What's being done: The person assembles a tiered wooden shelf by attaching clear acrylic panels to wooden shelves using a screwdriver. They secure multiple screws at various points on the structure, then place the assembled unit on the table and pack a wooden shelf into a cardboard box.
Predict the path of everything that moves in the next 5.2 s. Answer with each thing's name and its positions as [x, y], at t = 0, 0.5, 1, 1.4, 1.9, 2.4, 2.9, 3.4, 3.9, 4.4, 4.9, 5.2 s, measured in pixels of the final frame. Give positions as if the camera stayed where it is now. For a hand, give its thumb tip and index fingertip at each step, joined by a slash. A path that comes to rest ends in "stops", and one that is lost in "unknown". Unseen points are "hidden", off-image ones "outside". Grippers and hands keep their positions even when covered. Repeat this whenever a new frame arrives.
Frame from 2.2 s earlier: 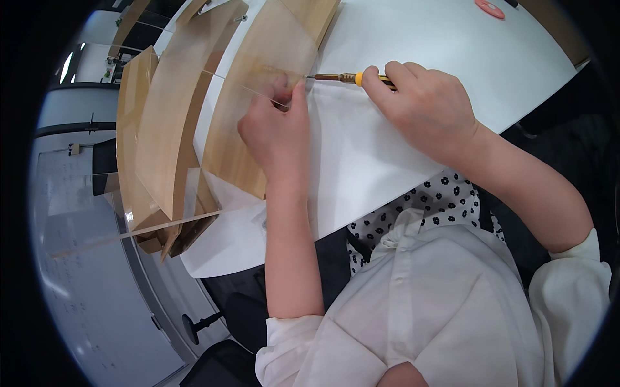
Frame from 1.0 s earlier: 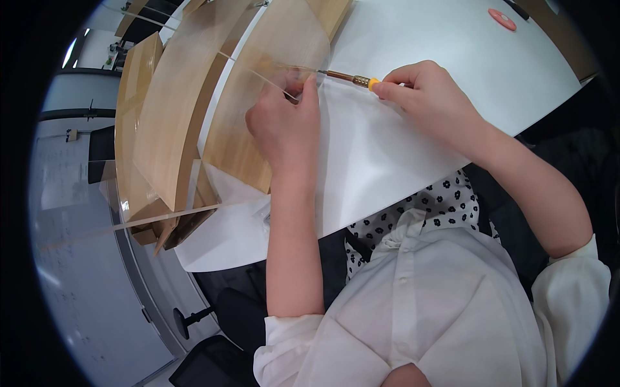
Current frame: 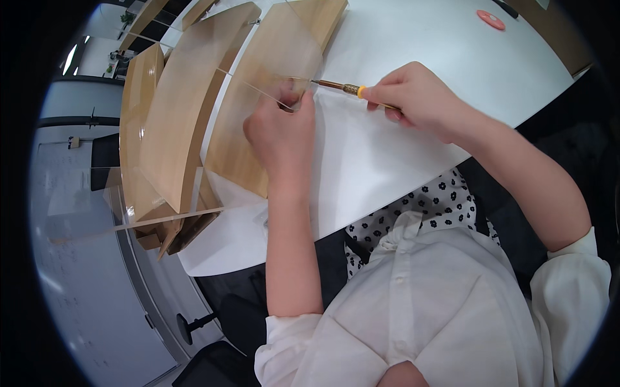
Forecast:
yellow and black screwdriver: [361, 92] [361, 94] [358, 94] [362, 93] [434, 78] [363, 37] [366, 31] [358, 34] [359, 31] [382, 44] [380, 36] [379, 40]
wooden shelf unit with acrylic panels: [213, 97] [209, 98] [209, 100] [213, 109] [214, 83] [214, 83] [207, 87] [208, 87] [202, 91] [199, 96] [183, 102] [175, 96]
left hand: [305, 97]/[295, 107] [307, 97]/[283, 81] [306, 99]/[282, 83] [308, 101]/[283, 85] [293, 124]/[233, 113] [270, 67]/[229, 62] [259, 64]/[237, 59] [262, 68]/[240, 61] [267, 69]/[242, 60] [284, 77]/[260, 67] [277, 63]/[225, 61] [319, 144]/[242, 110]
right hand: [367, 97]/[374, 112] [376, 104]/[380, 102] [370, 105]/[381, 110] [369, 102]/[379, 111] [446, 97]/[439, 78] [392, 59]/[383, 32] [395, 50]/[385, 23] [390, 54]/[375, 24] [400, 44]/[373, 14] [405, 58]/[396, 44] [410, 57]/[389, 23] [404, 61]/[391, 25]

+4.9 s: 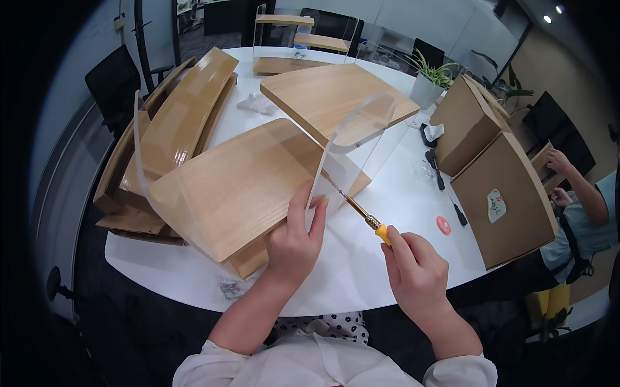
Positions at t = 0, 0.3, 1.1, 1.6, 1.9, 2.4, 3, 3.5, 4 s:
wooden shelf unit with acrylic panels: [269, 179] [275, 175] [275, 175] [279, 172] [280, 172] [283, 173] [282, 174] [278, 170] [277, 171]
left hand: [322, 202]/[305, 179] [321, 264]/[313, 230] [206, 52]/[230, 74] [265, 143]/[279, 111] [274, 166]/[292, 131] [275, 172]/[295, 134] [271, 170]/[289, 131] [275, 141]/[280, 122] [251, 156]/[258, 137]
right hand: [387, 246]/[391, 229] [383, 247]/[390, 230] [380, 249]/[389, 235] [385, 248]/[391, 235] [384, 248]/[389, 234] [379, 240]/[376, 238] [387, 248]/[392, 239] [377, 252]/[377, 243] [382, 248]/[386, 234]

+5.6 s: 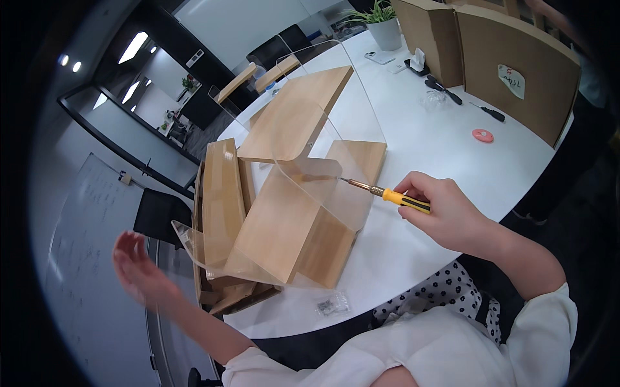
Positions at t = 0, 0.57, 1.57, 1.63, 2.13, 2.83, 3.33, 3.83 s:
yellow and black screwdriver: [388, 195] [382, 194] [378, 196] [379, 196] [379, 196] [377, 188] [380, 189] [379, 195]
left hand: [121, 251]/[128, 233] [342, 247]/[340, 237] [293, 215]/[301, 194] [290, 211]/[301, 191] [293, 205]/[306, 189] [292, 204]/[314, 190] [295, 207]/[311, 191] [298, 209]/[311, 195]
right hand: [403, 213]/[399, 203] [396, 207]/[398, 199] [395, 211]/[390, 195] [395, 212]/[391, 196] [394, 209]/[396, 197] [398, 200]/[390, 182] [389, 189]/[396, 202] [396, 207]/[401, 200]

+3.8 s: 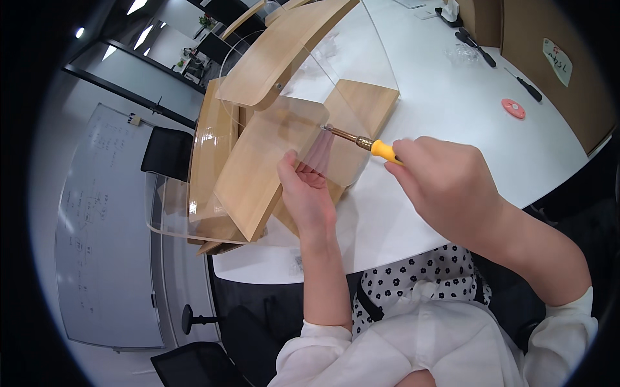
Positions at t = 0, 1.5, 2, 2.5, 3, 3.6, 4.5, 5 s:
right hand: [396, 168]/[404, 159] [396, 166]/[402, 158] [403, 165]/[405, 155] [399, 155]/[395, 170] [408, 167]/[407, 156] [403, 158]/[401, 135] [390, 158]/[394, 150] [388, 153]/[397, 160]

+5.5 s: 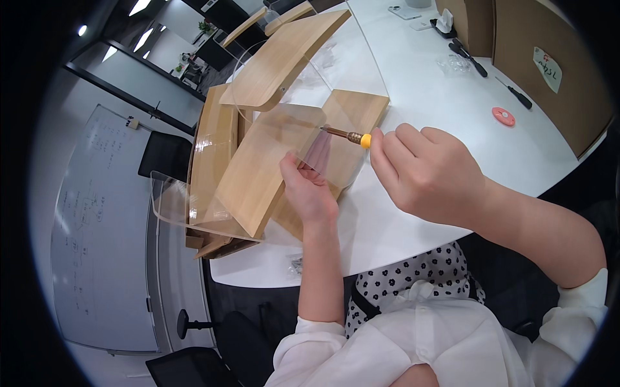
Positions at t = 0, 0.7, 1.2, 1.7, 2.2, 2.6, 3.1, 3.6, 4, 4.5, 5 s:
yellow and black screwdriver: [366, 140] [372, 131] [369, 132] [365, 129] [368, 134] [368, 119] [367, 133] [366, 126] [360, 129] [365, 131] [366, 131]
left hand: [287, 152]/[300, 141] [287, 145]/[303, 133] [288, 147]/[304, 133] [283, 151]/[306, 130] [285, 145]/[301, 131] [282, 149]/[304, 131] [286, 148]/[304, 136] [282, 148]/[305, 130] [282, 148]/[307, 128] [286, 145]/[302, 130] [286, 143]/[300, 128]
right hand: [396, 155]/[388, 141] [384, 145]/[389, 135] [379, 136]/[386, 151] [396, 143]/[387, 130] [380, 140]/[380, 158] [400, 136]/[398, 127] [385, 147]/[391, 151] [396, 146]/[394, 133] [394, 149]/[395, 144] [378, 141]/[389, 146] [374, 141]/[393, 150]

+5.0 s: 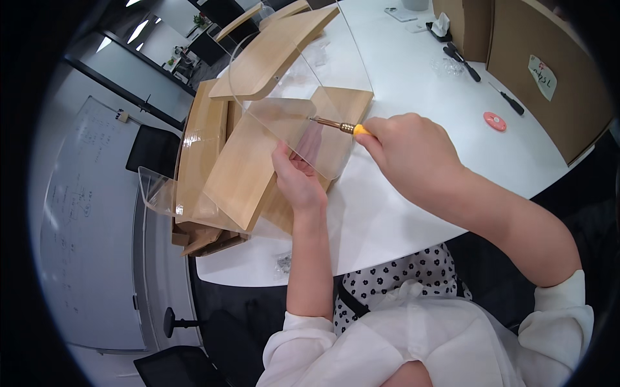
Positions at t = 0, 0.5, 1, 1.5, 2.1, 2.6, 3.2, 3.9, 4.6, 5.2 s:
yellow and black screwdriver: [358, 131] [419, 163] [369, 132] [362, 129] [363, 125] [358, 130] [452, 143] [455, 152] [460, 155] [460, 155]
wooden shelf unit with acrylic panels: [263, 152] [272, 141] [276, 139] [276, 142] [276, 142] [276, 142] [279, 137] stops
small plastic bag of screws: [283, 263] [283, 263] [283, 263] [283, 263] [283, 263] [283, 263] [283, 263] [283, 263] [309, 261] [392, 197]
left hand: [277, 140]/[291, 126] [276, 141]/[297, 120] [281, 143]/[301, 123] [283, 141]/[301, 120] [286, 140]/[300, 124] [287, 141]/[304, 128] [327, 168]/[311, 150] [301, 274]/[281, 246] [302, 264]/[299, 257] [384, 197]/[382, 183]
right hand: [366, 141]/[384, 150] [421, 172]/[424, 159] [382, 146]/[376, 128] [392, 142]/[366, 120] [388, 124]/[355, 113] [366, 135]/[361, 122] [458, 152]/[462, 147] [467, 154]/[474, 136] [336, 262]/[319, 247] [412, 191]/[411, 187]

